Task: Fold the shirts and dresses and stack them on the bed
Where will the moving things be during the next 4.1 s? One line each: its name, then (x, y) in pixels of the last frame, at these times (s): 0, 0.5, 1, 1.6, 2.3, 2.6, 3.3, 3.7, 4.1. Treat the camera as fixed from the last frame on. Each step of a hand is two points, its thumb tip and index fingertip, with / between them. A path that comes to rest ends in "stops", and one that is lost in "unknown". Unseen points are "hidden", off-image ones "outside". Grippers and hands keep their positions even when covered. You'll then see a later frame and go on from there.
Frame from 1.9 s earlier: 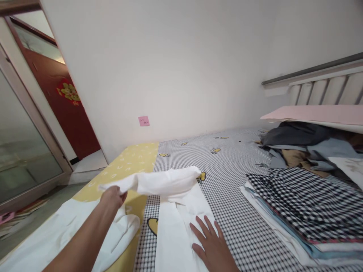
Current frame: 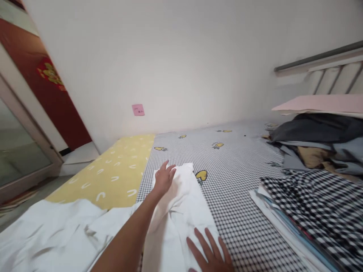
white shirt with neck ties: (179, 215) (179, 245) (175, 242) (173, 249) (176, 227) (178, 226) outside outside (186, 269)
left hand: (173, 170)/(175, 167) (91, 209)/(85, 218) (113, 211)/(112, 223) (120, 188)/(120, 202) (167, 165)/(166, 169) (156, 175)/(152, 169) outside outside outside
right hand: (190, 267)/(187, 239) (194, 268)/(189, 241) (193, 264)/(189, 239) (190, 261)/(187, 237) (191, 257)/(188, 236) (192, 256)/(187, 235) outside/(229, 255) outside outside

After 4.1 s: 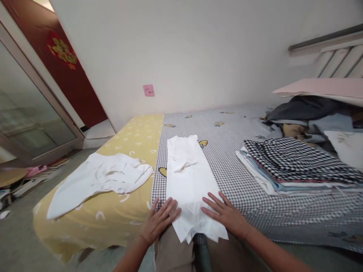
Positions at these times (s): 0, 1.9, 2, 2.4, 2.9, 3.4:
white shirt with neck ties: (190, 181) (188, 172) (189, 165) (186, 168) (183, 164) (184, 162)
left hand: (171, 216)/(180, 210) (179, 184)/(182, 183) (176, 147)/(178, 148) (170, 151)/(171, 151) (164, 164)/(161, 165) (177, 183)/(179, 173)
right hand: (216, 210)/(202, 209) (213, 185)/(208, 185) (195, 147)/(192, 148) (193, 148)/(194, 148) (201, 158)/(198, 152) (199, 171)/(197, 161)

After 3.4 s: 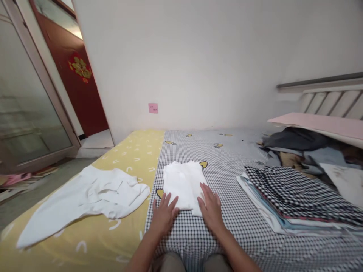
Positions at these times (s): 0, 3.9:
white shirt with neck ties: (184, 185) (201, 197)
right hand: (201, 198)/(199, 185) (206, 208)/(203, 196)

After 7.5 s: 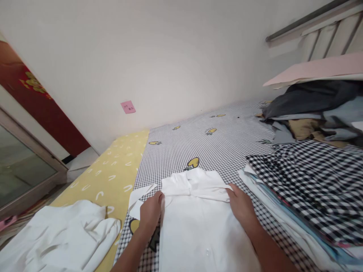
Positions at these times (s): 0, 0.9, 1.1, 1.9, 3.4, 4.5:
white shirt with neck ties: (199, 223) (197, 215) (197, 215) (190, 236) (195, 225) (195, 208)
left hand: (160, 195)/(162, 199) (198, 210)/(195, 195) (195, 208)/(194, 194) (188, 205)/(182, 194) (177, 158)/(172, 165) (193, 188)/(191, 188)
right hand: (228, 188)/(222, 189) (186, 180)/(191, 185) (186, 178)/(187, 177) (143, 142)/(144, 148) (191, 193)/(186, 196) (194, 182)/(194, 178)

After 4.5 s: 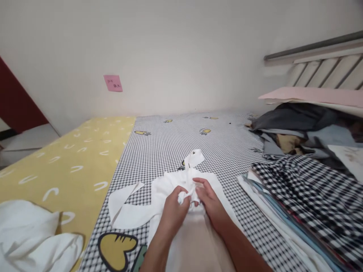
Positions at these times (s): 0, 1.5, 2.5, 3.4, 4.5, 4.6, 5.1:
white shirt with neck ties: (194, 219) (194, 221) (200, 225) (201, 226) (194, 227) (195, 226) (190, 222)
left hand: (192, 194)/(188, 193) (192, 196)/(198, 198) (188, 193)/(191, 198) (184, 191)/(186, 187) (186, 192)/(188, 193) (187, 192)/(183, 183) (164, 187)/(165, 187)
right hand: (196, 186)/(193, 181) (194, 196)/(190, 192) (226, 185)/(221, 182) (232, 186)/(234, 196) (194, 197)/(193, 195) (201, 186)/(198, 188) (188, 197)/(188, 184)

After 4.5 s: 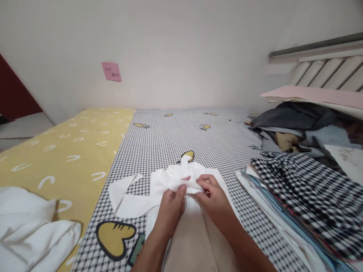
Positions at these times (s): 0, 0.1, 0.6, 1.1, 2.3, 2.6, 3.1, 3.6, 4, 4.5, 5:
white shirt with neck ties: (192, 218) (192, 217) (187, 213) (213, 217) (188, 208) (189, 210) (191, 215) (190, 214) (188, 217) stops
left hand: (185, 184)/(187, 186) (186, 184)/(182, 176) (163, 178)/(164, 179) (320, 147)/(309, 128) (183, 190)/(183, 184) (188, 198)/(181, 188) (188, 190)/(190, 195) (186, 186)/(186, 192) (181, 182)/(182, 187) (180, 181)/(180, 185) (184, 184)/(186, 188)
right hand: (193, 190)/(192, 188) (199, 179)/(196, 181) (186, 190)/(186, 177) (191, 178)/(185, 190) (191, 187)/(187, 188) (192, 180)/(190, 188) (195, 172)/(185, 182) (207, 172)/(201, 167) (195, 180)/(194, 181) (193, 183)/(193, 188) (188, 196)/(188, 187)

